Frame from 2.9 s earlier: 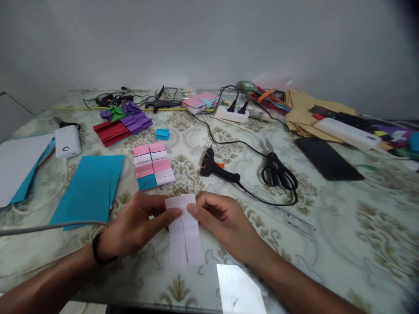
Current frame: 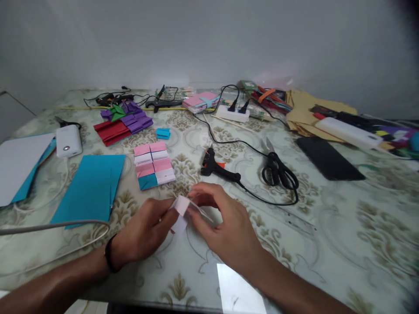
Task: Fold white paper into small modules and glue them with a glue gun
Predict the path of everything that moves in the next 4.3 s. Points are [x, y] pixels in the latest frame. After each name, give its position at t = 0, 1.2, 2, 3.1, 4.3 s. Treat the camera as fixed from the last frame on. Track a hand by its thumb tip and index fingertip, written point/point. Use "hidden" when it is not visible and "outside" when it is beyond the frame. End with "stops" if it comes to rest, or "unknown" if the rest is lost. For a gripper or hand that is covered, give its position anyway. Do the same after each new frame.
folded white paper: [183, 210] [180, 202] [177, 202] [194, 227] [201, 223]
right hand: [193, 207]/[190, 193] [187, 214]/[180, 208] [185, 211]/[179, 211] [193, 206]/[192, 204] [190, 211]/[178, 207]

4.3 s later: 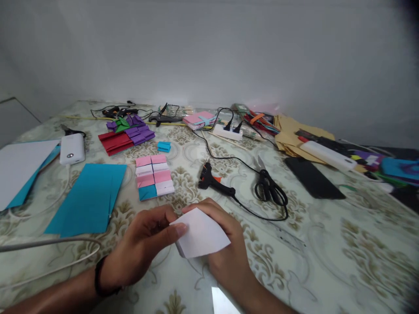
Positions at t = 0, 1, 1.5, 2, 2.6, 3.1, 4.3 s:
folded white paper: [200, 234] [183, 221] [183, 217] [182, 223] [182, 231] [183, 228] [185, 226]
left hand: [186, 225]/[176, 242] [180, 210]/[171, 223] [175, 206]/[173, 219] [173, 205]/[169, 219] [181, 216]/[178, 227] [180, 222]/[179, 230] [179, 211]/[176, 218]
right hand: [190, 222]/[179, 218] [185, 212]/[191, 221] [188, 209]/[196, 220] [190, 208]/[195, 223] [183, 213]/[184, 225] [185, 215]/[185, 223] [191, 212]/[192, 221]

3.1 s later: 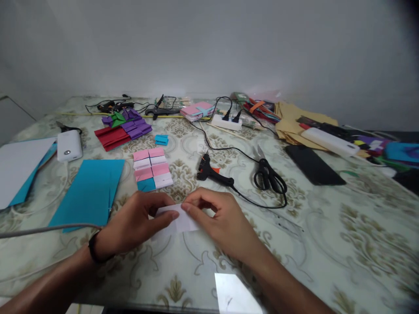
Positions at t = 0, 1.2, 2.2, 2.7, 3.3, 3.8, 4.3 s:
folded white paper: [181, 218] [183, 215] [205, 192] [177, 218] [173, 233] [175, 225] [179, 218]
left hand: [178, 212]/[178, 220] [176, 202]/[174, 209] [176, 205]/[170, 216] [180, 205]/[180, 211] [167, 201]/[169, 204] [175, 211]/[178, 204] [176, 209]/[179, 207]
right hand: [182, 205]/[182, 213] [188, 202]/[189, 210] [211, 180]/[211, 185] [181, 202]/[184, 203] [190, 210]/[183, 214] [190, 217]/[179, 217] [185, 207]/[188, 213]

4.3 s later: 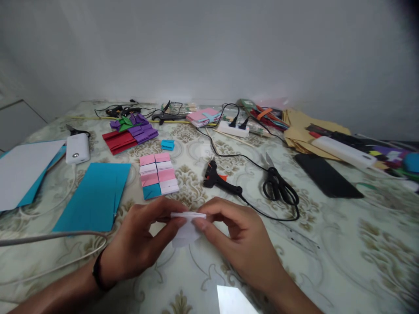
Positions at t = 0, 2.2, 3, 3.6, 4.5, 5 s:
folded white paper: [187, 228] [192, 225] [191, 236] [186, 230] [181, 239] [173, 227]
left hand: [184, 219]/[187, 216] [188, 218]/[182, 225] [177, 219]/[181, 225] [184, 215]/[183, 227] [185, 222]/[183, 234] [175, 209]/[171, 220]
right hand: [194, 217]/[196, 223] [185, 221]/[190, 237] [205, 226]/[194, 231] [190, 217]/[188, 217] [192, 228]/[193, 234] [205, 225]/[206, 227]

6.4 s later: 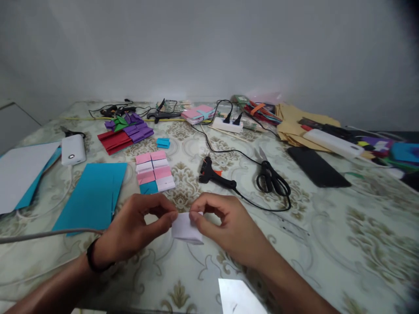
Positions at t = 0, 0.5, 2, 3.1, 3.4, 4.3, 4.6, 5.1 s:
folded white paper: [186, 228] [182, 205] [182, 204] [181, 203] [180, 207] [183, 217] [182, 214] [182, 212]
left hand: [179, 214]/[177, 224] [183, 219]/[182, 187] [178, 216]/[182, 191] [175, 213]/[178, 193] [176, 212]/[177, 199] [178, 215]/[176, 218] [181, 208]/[167, 211] [180, 206]/[163, 203]
right hand: [189, 215]/[191, 222] [193, 197]/[194, 208] [191, 208]/[188, 214] [195, 203]/[191, 209] [196, 203]/[192, 209] [190, 212]/[190, 213] [187, 207]/[198, 218] [184, 207]/[198, 207]

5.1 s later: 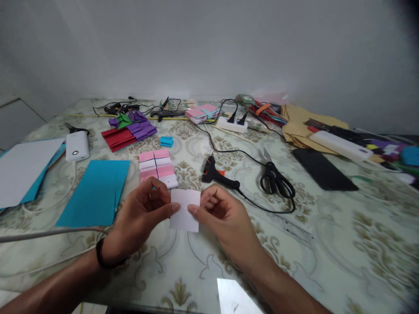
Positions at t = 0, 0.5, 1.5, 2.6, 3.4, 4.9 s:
left hand: [183, 205]/[166, 202] [191, 210]/[185, 207] [189, 210]/[188, 218] [187, 209]/[179, 225] [174, 197]/[174, 204] [181, 204]/[187, 204]
right hand: [187, 205]/[201, 206] [188, 205]/[195, 189] [187, 203]/[187, 213] [189, 201]/[194, 218] [193, 214]/[183, 206] [197, 206]/[190, 208]

